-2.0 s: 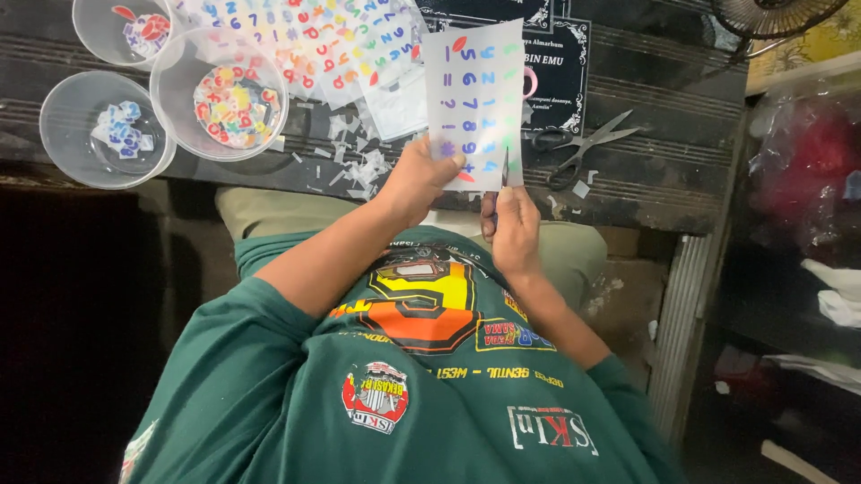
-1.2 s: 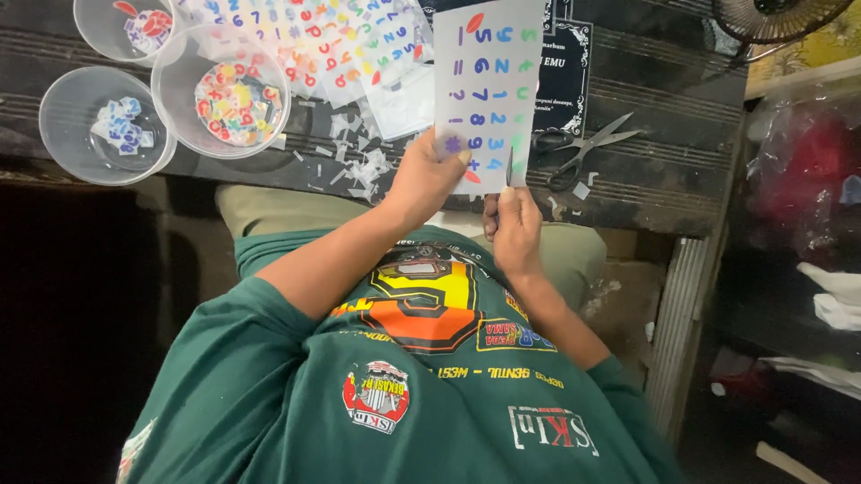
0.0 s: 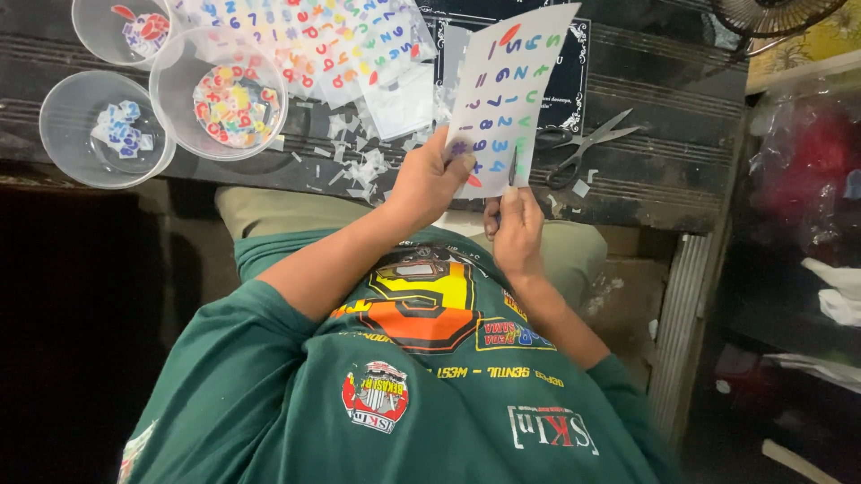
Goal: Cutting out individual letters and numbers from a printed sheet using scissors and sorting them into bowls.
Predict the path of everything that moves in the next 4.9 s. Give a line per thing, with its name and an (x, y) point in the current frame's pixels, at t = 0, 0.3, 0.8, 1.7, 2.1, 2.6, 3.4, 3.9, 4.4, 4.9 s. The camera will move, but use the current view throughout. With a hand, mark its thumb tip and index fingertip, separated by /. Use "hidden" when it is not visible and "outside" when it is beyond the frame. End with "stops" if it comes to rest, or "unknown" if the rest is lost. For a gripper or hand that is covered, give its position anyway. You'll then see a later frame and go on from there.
white sheet printed with colored letters and numbers: (502, 102) (506, 104) (509, 106) (510, 109) (512, 111) (515, 114) (499, 103) (541, 119) (516, 95) (446, 117)
small purple-handled scissors: (510, 186) (511, 186) (512, 183) (513, 185) (514, 183) (514, 181) (530, 202) (537, 186) (533, 181) (473, 207)
left hand: (467, 157)/(469, 140) (470, 158)/(470, 150) (470, 158)/(469, 152) (470, 164)/(471, 152) (470, 164)/(470, 158) (472, 165)/(468, 159) (461, 149)/(454, 127) (478, 167)/(469, 166) (464, 155)/(461, 154) (453, 148)/(455, 143)
right hand: (513, 185)/(490, 210) (516, 186)/(490, 210) (517, 182)/(490, 208) (520, 183)/(491, 208) (522, 181)/(491, 209) (520, 178)/(493, 207) (538, 177)/(516, 172) (524, 158)/(525, 167) (524, 168)/(506, 165) (483, 195)/(456, 202)

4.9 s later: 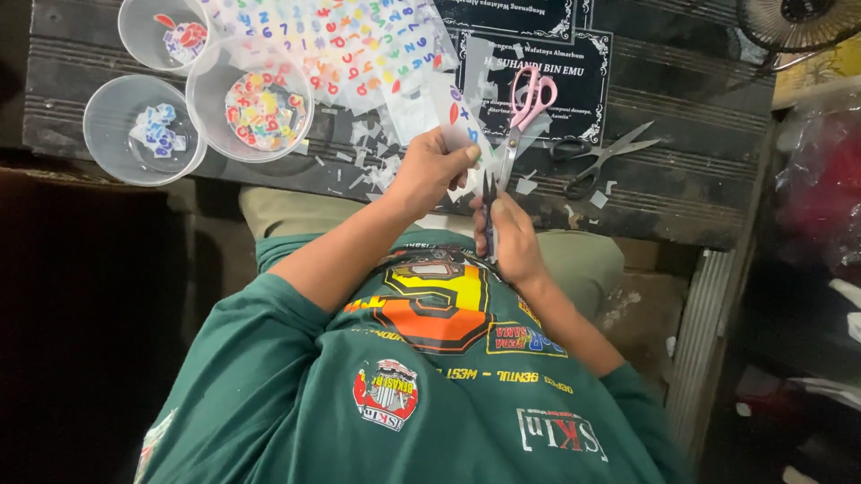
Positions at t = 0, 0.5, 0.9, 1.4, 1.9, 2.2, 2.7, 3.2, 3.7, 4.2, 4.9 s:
white sheet printed with colored letters and numbers: (464, 124) (483, 136) stops
small purple-handled scissors: (488, 212) (496, 199) (496, 197) stops
left hand: (471, 154)/(472, 149) (483, 173)/(488, 170) stops

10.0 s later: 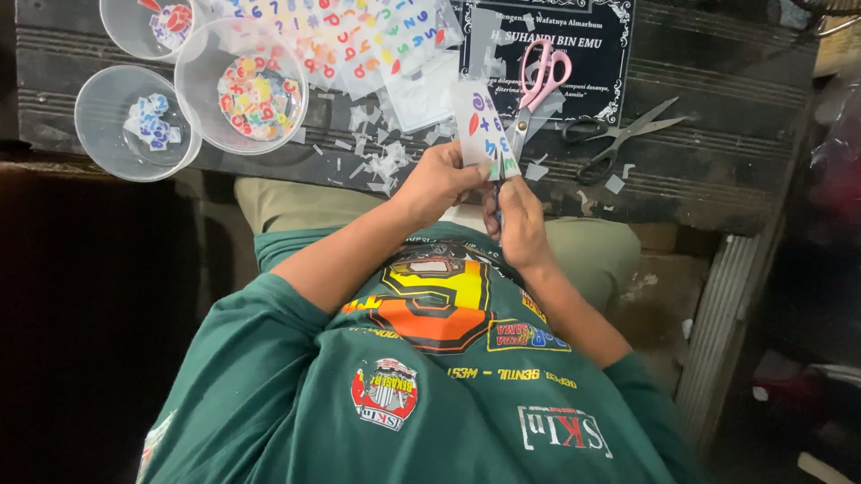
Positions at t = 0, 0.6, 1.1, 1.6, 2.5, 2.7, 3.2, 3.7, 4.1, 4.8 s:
left hand: (494, 168)/(501, 165) (498, 168)/(504, 165) (506, 185)/(511, 178) (505, 182)/(508, 177) (488, 167)/(491, 171) (491, 167)/(495, 171) (497, 175)/(497, 180) (492, 172)/(491, 180) stops

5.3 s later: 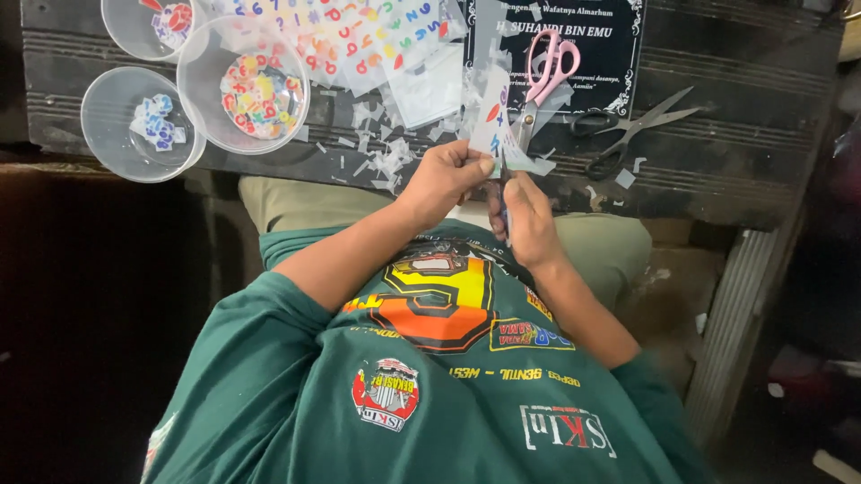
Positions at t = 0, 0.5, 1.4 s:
white sheet printed with colored letters and numbers: (496, 125) (469, 124) (476, 128)

